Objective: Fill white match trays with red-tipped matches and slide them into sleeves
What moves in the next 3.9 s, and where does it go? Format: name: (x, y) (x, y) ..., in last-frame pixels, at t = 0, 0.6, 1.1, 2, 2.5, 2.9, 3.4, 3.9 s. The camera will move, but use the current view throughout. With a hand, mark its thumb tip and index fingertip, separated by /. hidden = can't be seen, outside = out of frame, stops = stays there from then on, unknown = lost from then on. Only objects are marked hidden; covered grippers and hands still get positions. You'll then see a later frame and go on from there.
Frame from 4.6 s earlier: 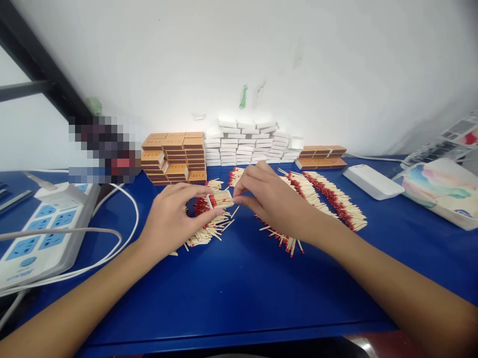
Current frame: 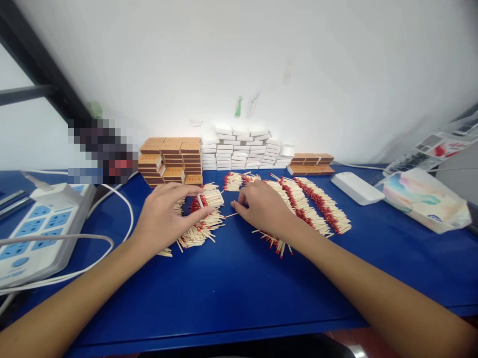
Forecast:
red-tipped match: (232, 215) (232, 215) (232, 215) (232, 215) (231, 214) (231, 213) (239, 208) (232, 211)
left hand: (214, 208)/(204, 194) (213, 210)/(204, 195) (217, 218)/(210, 199) (212, 206)/(201, 192) stops
right hand: (235, 202)/(244, 209) (239, 194)/(243, 198) (222, 203)/(228, 206) (235, 215)/(238, 216) (233, 210)/(226, 212) (233, 205)/(230, 210) (234, 209)/(246, 212) (236, 210)/(241, 215)

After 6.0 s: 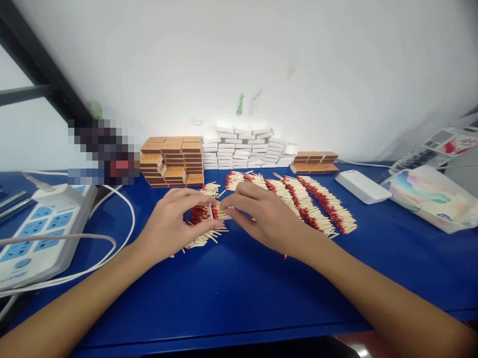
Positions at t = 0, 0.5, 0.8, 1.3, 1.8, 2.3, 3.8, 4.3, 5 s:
white match tray: (220, 211) (220, 213) (220, 214) (220, 213) (220, 207) (220, 207) (215, 202) (215, 200) (208, 193)
orange matchbox sleeve: (175, 172) (175, 172) (175, 172) (175, 172) (175, 172) (175, 172) (175, 172) (174, 174) (235, 191)
left hand: (221, 223)/(215, 203) (221, 225)/(218, 204) (223, 226)/(219, 204) (221, 225)/(217, 203) (218, 219)/(213, 200) (217, 220)/(214, 199) (216, 216)/(209, 197) (213, 212)/(208, 193) (211, 204)/(200, 189)
right hand: (230, 208)/(222, 210) (229, 212)/(227, 214) (229, 213)/(227, 213) (229, 209)/(221, 209) (249, 179)/(255, 189) (288, 154)/(290, 160) (180, 178)/(187, 180) (183, 175)/(189, 178) (243, 187)/(255, 202)

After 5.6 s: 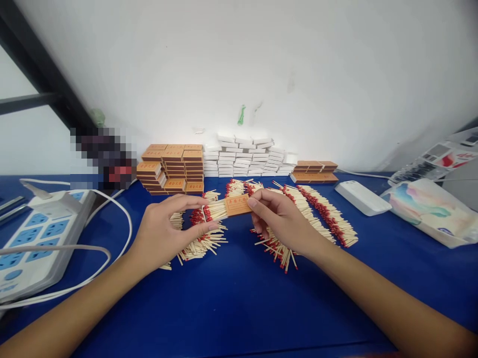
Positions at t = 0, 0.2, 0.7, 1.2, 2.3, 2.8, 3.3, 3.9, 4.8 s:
white match tray: (215, 211) (215, 210) (212, 222) hidden hidden hidden hidden hidden hidden
orange matchbox sleeve: (238, 205) (237, 207) (226, 219) (221, 245) (347, 169) (340, 171) (323, 172) (301, 173) hidden
left hand: (218, 223)/(208, 205) (217, 223)/(205, 205) (224, 239)/(216, 210) (228, 284)/(217, 220) (214, 226)/(216, 208) (214, 225)/(218, 210) (214, 226)/(219, 213) (214, 226)/(218, 217) (191, 170)/(184, 159)
right hand: (246, 201)/(256, 216) (247, 202)/(255, 218) (238, 218)/(238, 214) (235, 227)/(211, 222) (357, 163)/(348, 170) (352, 163)/(342, 171) unknown

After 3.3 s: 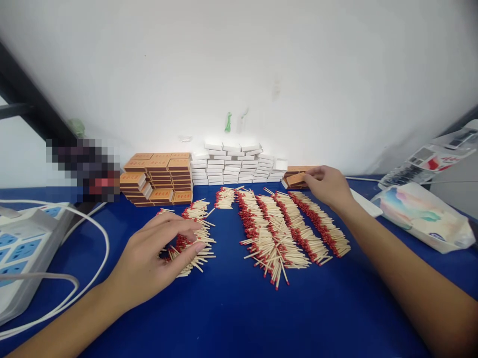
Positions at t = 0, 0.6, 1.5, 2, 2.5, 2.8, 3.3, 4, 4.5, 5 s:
orange matchbox sleeve: (313, 178) (292, 180) hidden hidden (293, 179) stops
white match tray: (214, 146) (214, 146) (214, 146) (214, 144) (215, 142) (242, 246) (233, 272) (231, 272) (227, 251) (229, 252)
red-tipped match: hidden hidden hidden hidden hidden hidden hidden hidden (287, 188) (229, 253)
left hand: (198, 243)/(202, 230) (197, 244)/(201, 234) (174, 183)/(166, 172) (212, 146)/(213, 149) (212, 148)/(212, 149) (237, 253)/(237, 250) (232, 287)/(237, 261) (229, 286)/(227, 269) (226, 262)/(223, 245) (232, 264)/(226, 244)

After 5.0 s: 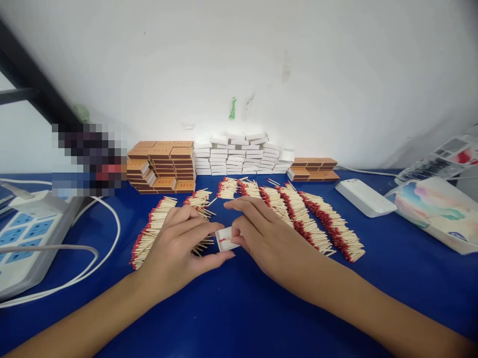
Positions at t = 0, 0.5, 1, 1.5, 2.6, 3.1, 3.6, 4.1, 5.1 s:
red-tipped match: (226, 240) (227, 251) (231, 248) (229, 248) (230, 250) (230, 249) (227, 246) (230, 247) hidden
red-tipped match: hidden hidden hidden hidden hidden hidden (289, 183) (229, 241) (233, 248)
left hand: (229, 250)/(224, 231) (232, 256)/(228, 233) (227, 254)/(224, 231) (228, 255)/(223, 231) (228, 257)/(223, 232) (228, 257)/(224, 232) (226, 252)/(222, 229) (229, 257)/(224, 229) (231, 264)/(226, 232)
right hand: (237, 233)/(235, 240) (239, 243)/(235, 247) (300, 175)/(307, 183) (287, 185)/(299, 193) (288, 187)/(298, 193) (292, 187)/(298, 193) (288, 184)/(296, 192) (240, 233)/(243, 242) (292, 184)/(300, 190)

